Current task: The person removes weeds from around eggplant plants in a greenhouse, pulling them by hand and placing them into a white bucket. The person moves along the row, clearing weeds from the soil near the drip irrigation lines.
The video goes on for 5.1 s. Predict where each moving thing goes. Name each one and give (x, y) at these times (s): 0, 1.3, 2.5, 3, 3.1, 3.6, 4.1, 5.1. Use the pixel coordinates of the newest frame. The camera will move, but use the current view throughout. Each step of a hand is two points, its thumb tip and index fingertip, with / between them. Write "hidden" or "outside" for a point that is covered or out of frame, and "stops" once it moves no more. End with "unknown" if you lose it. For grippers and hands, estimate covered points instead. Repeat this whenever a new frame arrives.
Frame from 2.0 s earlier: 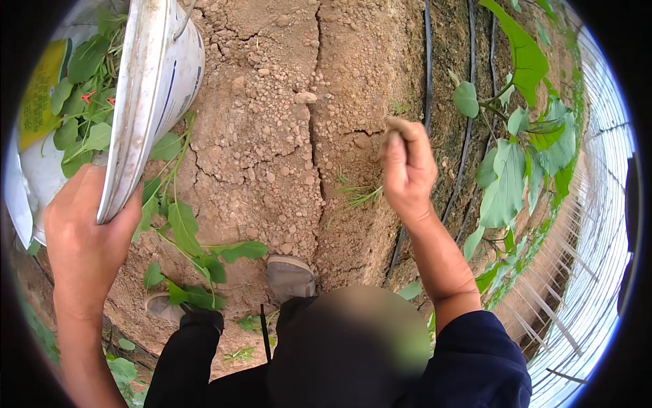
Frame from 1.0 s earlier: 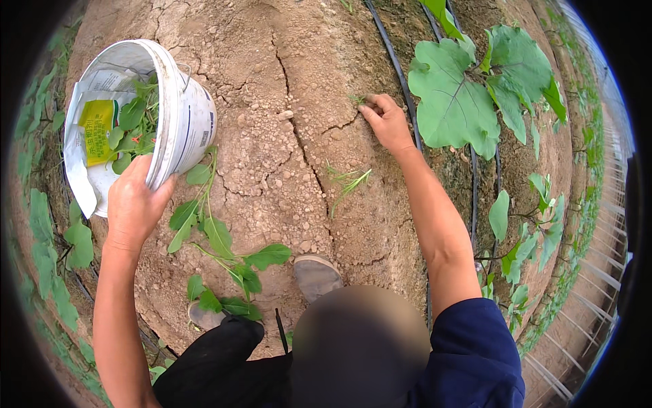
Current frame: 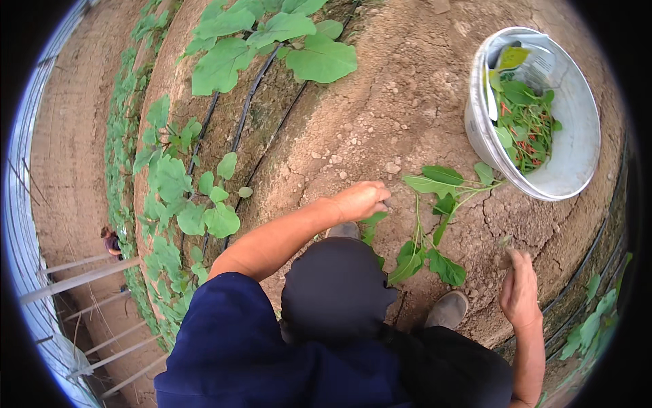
bunch of thin grass weeds: hidden (263, 108) (238, 117) (226, 145) (225, 152) (226, 146) (238, 105) (256, 76)
left hand: (385, 209)/(384, 203) (269, 109)/(263, 109) (239, 119)/(237, 119) (227, 142)/(227, 145) (226, 151)/(224, 154) (226, 146)/(224, 147) (242, 106)/(239, 106) (257, 78)/(255, 77)
right hand: (510, 273)/(509, 254) (368, 106)/(360, 92) (334, 126)/(326, 122) (337, 125)/(330, 122) (334, 125)/(327, 122) (334, 125)/(327, 122) (331, 128)/(322, 125) (358, 155)/(352, 146)

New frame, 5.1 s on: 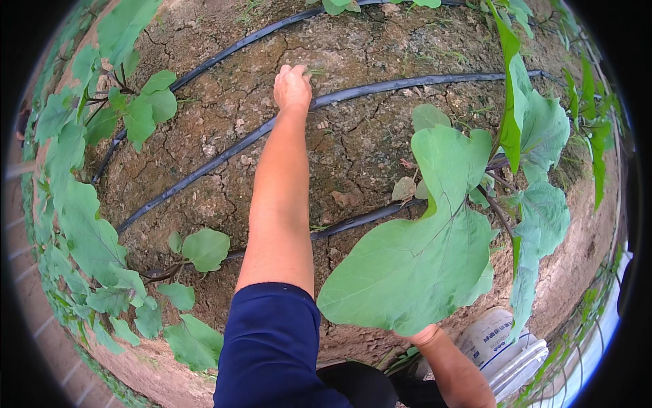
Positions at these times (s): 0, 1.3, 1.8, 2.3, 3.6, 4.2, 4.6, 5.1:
bunch of thin grass weeds: (310, 71) (296, 79) (317, 110) (343, 119) hidden hidden hidden hidden
left hand: (309, 77)/(306, 71) (294, 87)/(292, 85) (312, 120)/(305, 121) (336, 126)/(336, 116) (379, 116)/(379, 110) (392, 133)/(390, 126) (398, 157)/(396, 146) (406, 153)/(406, 146)
right hand: (386, 316)/(385, 303) (391, 307)/(387, 295) (399, 297)/(398, 293) (401, 295)/(400, 291) stops

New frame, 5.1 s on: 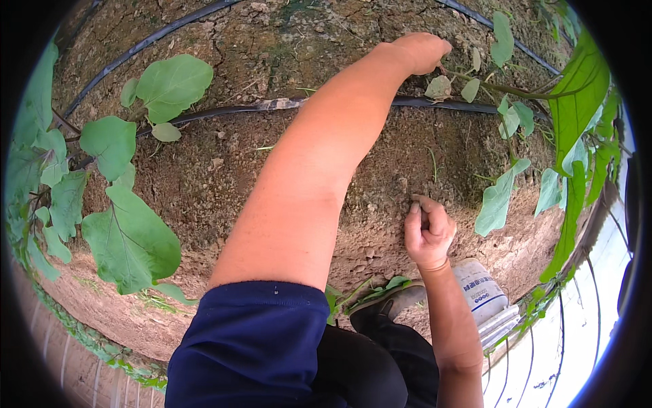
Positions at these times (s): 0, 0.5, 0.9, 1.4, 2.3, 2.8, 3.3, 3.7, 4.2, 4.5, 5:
small leafy eggplant shoot: hidden hidden hidden hidden hidden hidden hidden hidden hidden (452, 64) (452, 41)
left hand: (438, 62)/(439, 57) (430, 63)/(431, 59) (424, 223)/(425, 215) (442, 107)/(425, 103) (450, 67)/(449, 69) (427, 63)/(421, 48) (483, 89)/(468, 65) (492, 87)/(486, 72) (451, 37)/(444, 26) (452, 74)/(445, 68) (446, 48)/(445, 46)
right hand: (415, 206)/(417, 199) (413, 205)/(415, 197) (448, 190)/(428, 174) (459, 193)/(461, 177) (420, 198)/(426, 179) (442, 179)/(449, 167) (477, 201)/(478, 187) (468, 198)/(471, 184) (467, 199)/(471, 187) (505, 195)/(503, 186) (539, 201)/(548, 177)

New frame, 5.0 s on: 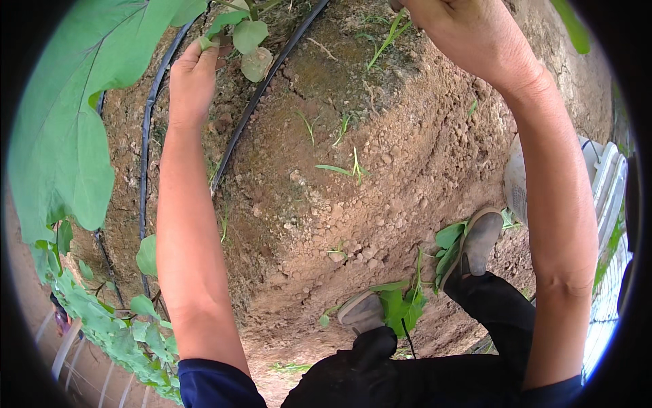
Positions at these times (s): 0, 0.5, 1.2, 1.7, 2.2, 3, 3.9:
small leafy eggplant shoot: (216, 33) (301, 107) hidden hidden hidden hidden hidden
long grass weed: (388, 39) outside outside outside outside hidden hidden
left hand: (218, 43)/(225, 37) (291, 121)/(293, 117) (363, 29)/(375, 19) outside (339, 23)/(336, 17) (435, 211)/(443, 201) (434, 161)/(423, 146)
right hand: outside (368, 31)/(348, 13) outside (408, 13)/outside (468, 0)/outside outside (596, 241)/(605, 214)

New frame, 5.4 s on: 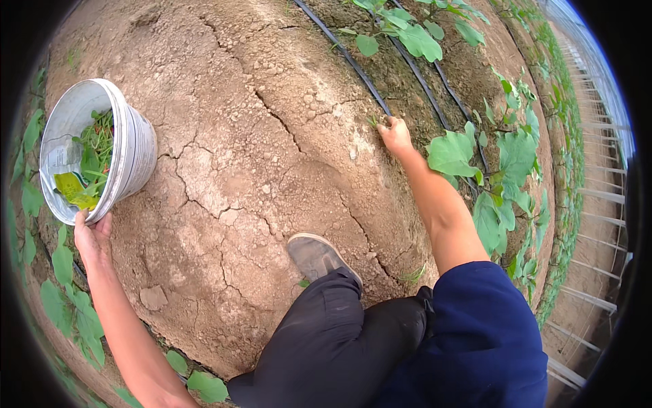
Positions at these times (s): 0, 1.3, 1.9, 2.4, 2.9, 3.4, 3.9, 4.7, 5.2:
white plastic bucket: (97, 151) (107, 140) (106, 137) (115, 140) (114, 133) (114, 134) (116, 132) (114, 133) (105, 134)
small grass sprig: (336, 45) (336, 45) (333, 49) (337, 53) (212, 148) stops
left hand: (80, 212)/(86, 208) (77, 190)/(81, 190) (79, 193)/(84, 196) (76, 199)/(79, 199) (79, 199)/(84, 201) (80, 198)/(84, 200) (80, 197)/(85, 199) stops
right hand: (374, 128)/(381, 122) (346, 69)/(349, 66) (330, 58)/(333, 58) (332, 60)/(334, 62) (358, 60)/(359, 52) (365, 64)/(369, 64) (383, 64)/(383, 67) (357, 56)/(367, 63) (377, 60)/(372, 65)

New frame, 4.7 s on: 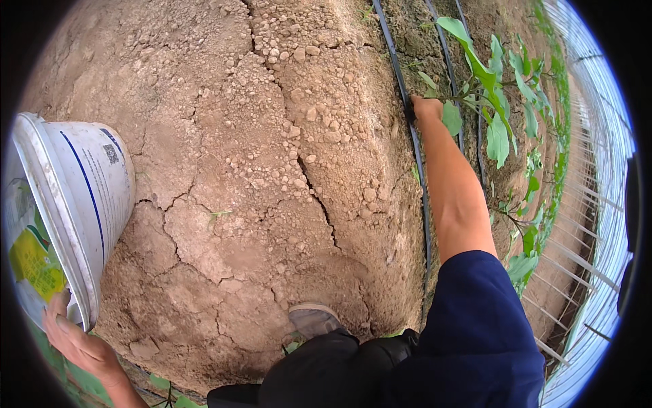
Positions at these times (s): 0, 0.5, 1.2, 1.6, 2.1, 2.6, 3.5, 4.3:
white plastic bucket: (69, 214) (57, 218) (51, 213) (51, 216) (63, 205) (34, 212) hidden hidden
left hand: (61, 319)/(59, 294) (62, 314)/(62, 294) (55, 310)/(57, 297) (47, 301)/(48, 284) (42, 285)/(41, 267) (82, 290)/(78, 280) (36, 249)/(31, 237) (30, 145)/(23, 152)
right hand: (410, 94)/(417, 105) (436, 117)/(427, 118) (412, 101)/(415, 100) (416, 112)/(411, 115) (413, 114)/(412, 117) (36, 284)/(44, 268) (385, 76)/(391, 78) (371, 59)/(370, 61)

